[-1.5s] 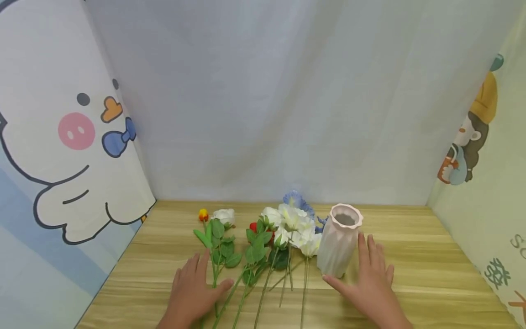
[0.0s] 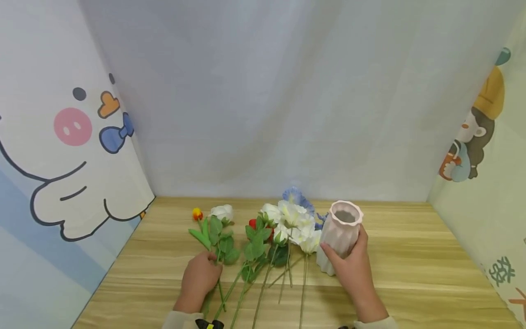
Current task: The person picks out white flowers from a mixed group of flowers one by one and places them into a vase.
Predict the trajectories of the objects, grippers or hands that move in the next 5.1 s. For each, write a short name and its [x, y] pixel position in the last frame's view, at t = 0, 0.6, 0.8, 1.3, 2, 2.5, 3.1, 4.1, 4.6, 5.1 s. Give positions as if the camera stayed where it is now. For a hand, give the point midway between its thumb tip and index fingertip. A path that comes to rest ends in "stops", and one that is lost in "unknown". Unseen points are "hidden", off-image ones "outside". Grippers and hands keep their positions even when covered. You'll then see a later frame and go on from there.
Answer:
white rose with green leaves: [220, 240] [231, 237] [230, 234] [227, 225] [247, 206] [253, 191] [249, 177] [247, 161] [250, 152] [258, 153]
left hand: [217, 257] [224, 255] [225, 253] [229, 248] [247, 228] [256, 214] [263, 193] [265, 170] [271, 161] [280, 164]

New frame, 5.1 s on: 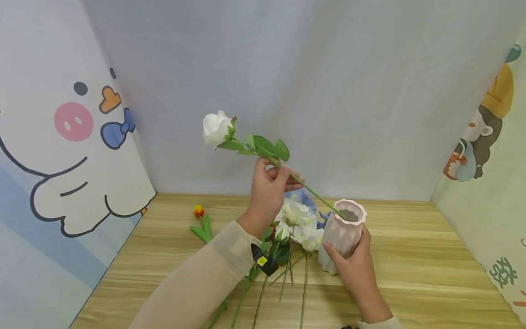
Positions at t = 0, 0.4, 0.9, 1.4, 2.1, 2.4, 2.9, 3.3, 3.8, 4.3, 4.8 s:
white rose with green leaves: [261, 151] [275, 155] [293, 158] [303, 160] [317, 168] [316, 168] [321, 168] [330, 180] [335, 190] stops
left hand: [282, 163] [292, 169] [309, 176] [316, 181] [323, 188] [321, 185] [323, 183] [329, 193] [330, 200] [323, 196] [299, 208]

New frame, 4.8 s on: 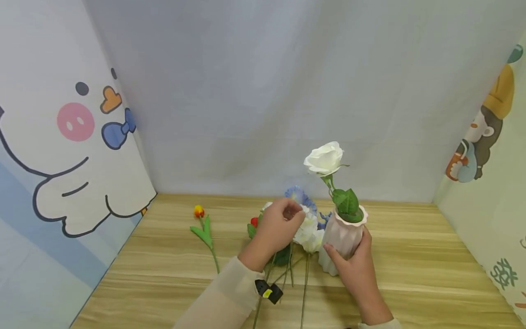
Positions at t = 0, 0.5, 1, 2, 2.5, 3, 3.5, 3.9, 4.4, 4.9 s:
small white rose with dark stem: hidden [278, 252] [278, 252] [275, 257] [276, 250] [276, 240] [273, 230] [270, 227] [271, 223] [271, 212]
left hand: [299, 209] [278, 230] [270, 246] [267, 265] [269, 258] [268, 249] [268, 240] [269, 236] [273, 227] [277, 214]

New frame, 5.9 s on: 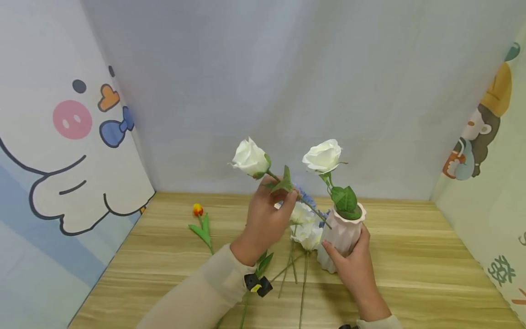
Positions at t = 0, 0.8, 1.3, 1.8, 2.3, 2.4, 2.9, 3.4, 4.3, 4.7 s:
small white rose with dark stem: [282, 182] [295, 164] [311, 169] [319, 176] [328, 186] [326, 186] [326, 187] [327, 186] [332, 183] [338, 189]
left hand: [289, 189] [302, 169] [312, 176] [320, 185] [324, 191] [325, 192] [326, 194] [328, 193] [328, 189] [326, 184]

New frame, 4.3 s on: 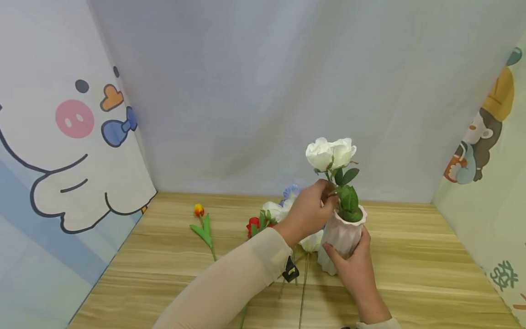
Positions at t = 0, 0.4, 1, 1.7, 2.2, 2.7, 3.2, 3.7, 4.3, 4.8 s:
small white rose with dark stem: [333, 185] [339, 190] [338, 203] stops
large white rose with light green leaves: [262, 224] [262, 224] [262, 224] [262, 224] [262, 224] [262, 224] [258, 246] [259, 245] [251, 223] [242, 215]
left hand: [329, 190] [327, 186] [330, 201] [288, 217] [255, 248] [249, 263] [244, 259] [249, 257] [253, 240] [253, 232]

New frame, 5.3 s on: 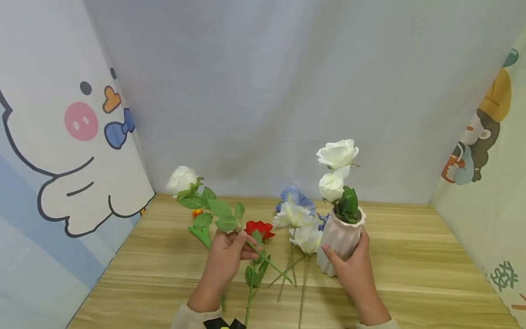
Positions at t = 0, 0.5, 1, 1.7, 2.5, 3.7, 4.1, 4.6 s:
large white rose with light green leaves: [224, 218] [224, 217] [229, 213] [249, 202] [255, 179] [294, 172] [302, 178] [310, 185]
left hand: [244, 223] [249, 223] [257, 219] [274, 212] [287, 189] [316, 184] [321, 190] [324, 194]

